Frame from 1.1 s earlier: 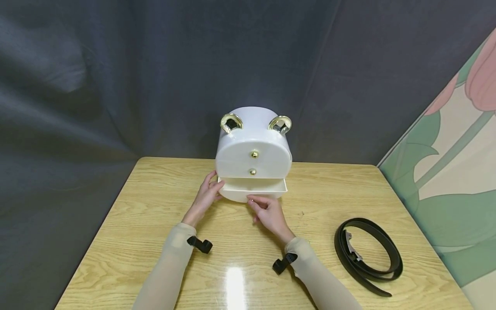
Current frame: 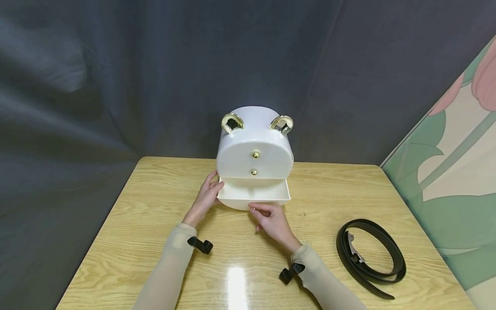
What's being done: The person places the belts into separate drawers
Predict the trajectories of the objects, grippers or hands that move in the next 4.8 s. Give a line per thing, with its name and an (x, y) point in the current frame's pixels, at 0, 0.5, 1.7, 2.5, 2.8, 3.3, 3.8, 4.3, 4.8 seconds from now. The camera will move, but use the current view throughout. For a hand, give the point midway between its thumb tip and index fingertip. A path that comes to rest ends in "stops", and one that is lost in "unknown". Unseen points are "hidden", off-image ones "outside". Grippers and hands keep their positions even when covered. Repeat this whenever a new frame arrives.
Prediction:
right hand: (255, 208) (254, 212) (256, 217) (268, 220) (279, 219) (314, 217) (343, 222) (354, 237) (355, 256)

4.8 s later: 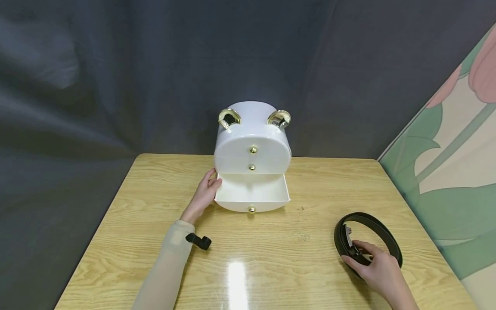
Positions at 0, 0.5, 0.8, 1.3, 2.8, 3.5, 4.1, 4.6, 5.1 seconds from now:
coiled black belt: (368, 245) (368, 245) (366, 245) (366, 242) (354, 229) (340, 222) (323, 209) (295, 200) (280, 197)
right hand: (353, 248) (354, 254) (355, 253) (355, 252) (353, 242) (342, 237) (326, 226) (300, 216) (284, 210)

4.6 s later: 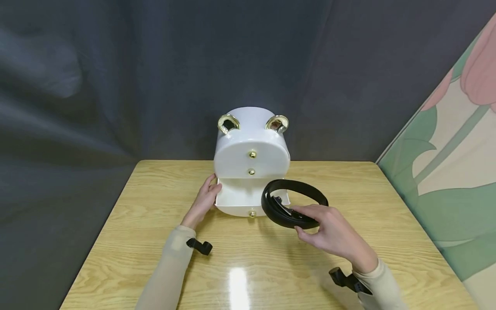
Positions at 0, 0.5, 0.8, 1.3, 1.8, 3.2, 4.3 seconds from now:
coiled black belt: (295, 203) (280, 199) (275, 199) (266, 199) (258, 200) (248, 190) (249, 190)
right hand: (300, 219) (284, 213) (279, 211) (271, 209) (264, 206) (254, 198) (262, 193)

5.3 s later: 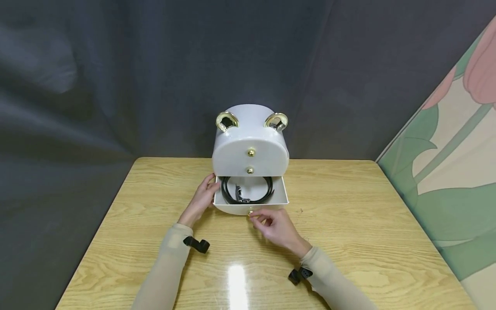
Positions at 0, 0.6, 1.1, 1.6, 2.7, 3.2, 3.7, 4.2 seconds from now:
white drawer with gold knob: (250, 197) (250, 196) (250, 196) (250, 196) (250, 191) (250, 190) (250, 188) (249, 184)
right hand: (256, 221) (257, 218) (254, 216) (254, 214) (253, 200) (253, 198) (253, 195) (253, 190)

